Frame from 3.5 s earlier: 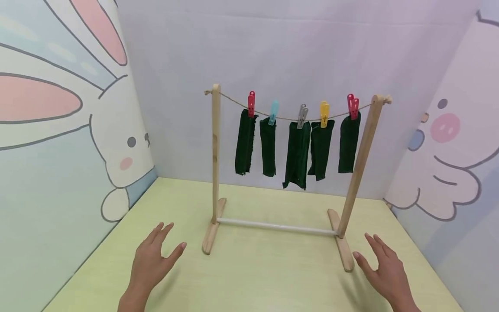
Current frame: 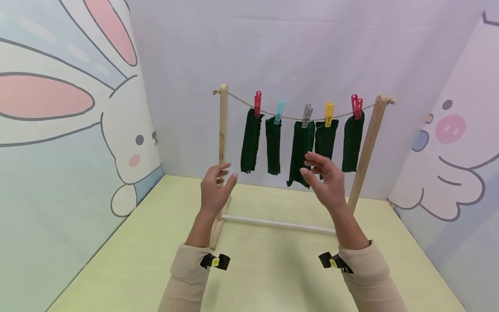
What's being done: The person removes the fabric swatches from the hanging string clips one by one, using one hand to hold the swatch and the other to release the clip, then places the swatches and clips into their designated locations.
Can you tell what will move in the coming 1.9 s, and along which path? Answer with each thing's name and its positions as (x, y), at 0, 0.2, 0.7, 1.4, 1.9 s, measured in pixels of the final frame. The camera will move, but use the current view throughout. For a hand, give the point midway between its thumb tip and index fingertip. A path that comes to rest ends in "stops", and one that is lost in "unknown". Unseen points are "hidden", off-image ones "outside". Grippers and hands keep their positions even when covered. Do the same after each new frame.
left hand: (231, 171) (233, 166) (238, 155) (243, 139) (245, 128)
right hand: (308, 164) (307, 157) (299, 147) (298, 131) (289, 114)

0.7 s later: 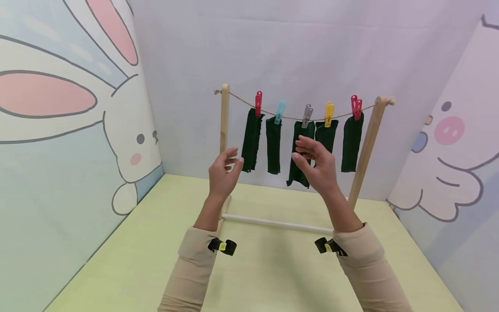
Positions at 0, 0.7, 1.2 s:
left hand: (239, 154) (244, 138) (245, 127)
right hand: (299, 147) (298, 130) (290, 114)

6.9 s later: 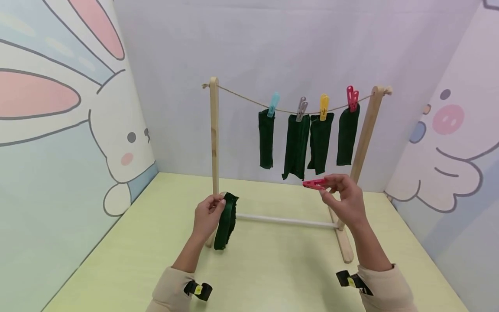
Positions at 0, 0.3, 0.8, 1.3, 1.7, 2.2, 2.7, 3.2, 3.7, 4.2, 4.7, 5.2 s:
dark green frayed fabric swatch: (226, 221) (225, 227) (217, 240) (213, 245) stops
red clothespin: (314, 184) (319, 197) (328, 213) (327, 228) (328, 231) (328, 234) stops
left hand: (224, 203) (221, 208) (216, 220) (219, 221) (222, 223) (222, 224) (222, 224) (221, 215) (227, 201) (232, 189) (243, 179) (252, 169)
right hand: (326, 187) (330, 198) (339, 219) (337, 233) (336, 236) (336, 242) (337, 246) (338, 241) (334, 218) (326, 190) (317, 162) (313, 141)

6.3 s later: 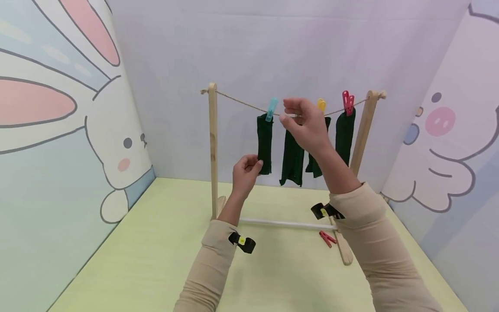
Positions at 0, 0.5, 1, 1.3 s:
right hand: (284, 107) (276, 100) (272, 104) (273, 106)

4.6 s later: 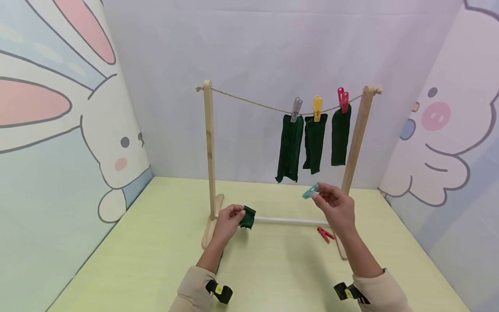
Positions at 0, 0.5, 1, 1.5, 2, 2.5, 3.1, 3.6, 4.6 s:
narrow dark green fabric swatch: (248, 218) (243, 222) (236, 230) (234, 238) (232, 244) (239, 246) (245, 246) (239, 250) (237, 256)
light blue clothespin: (310, 192) (315, 204) (324, 216) (328, 224) (327, 239) (329, 246) stops
left hand: (244, 212) (239, 218) (231, 234) (231, 249) (227, 259) (236, 260) (241, 257) (232, 267) (244, 241)
right hand: (317, 191) (323, 205) (335, 216) (341, 231) (338, 244) (341, 252) (340, 256) (340, 255) (336, 226)

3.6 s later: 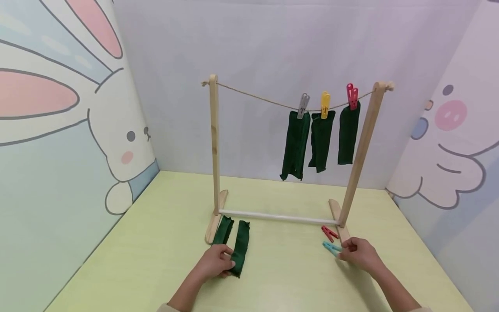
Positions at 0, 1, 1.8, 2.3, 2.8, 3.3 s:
left hand: (234, 264) (247, 238) (260, 215) (265, 195) (272, 180) (276, 172)
right hand: (345, 255) (341, 226) (334, 189) (334, 173) (332, 151) (328, 131)

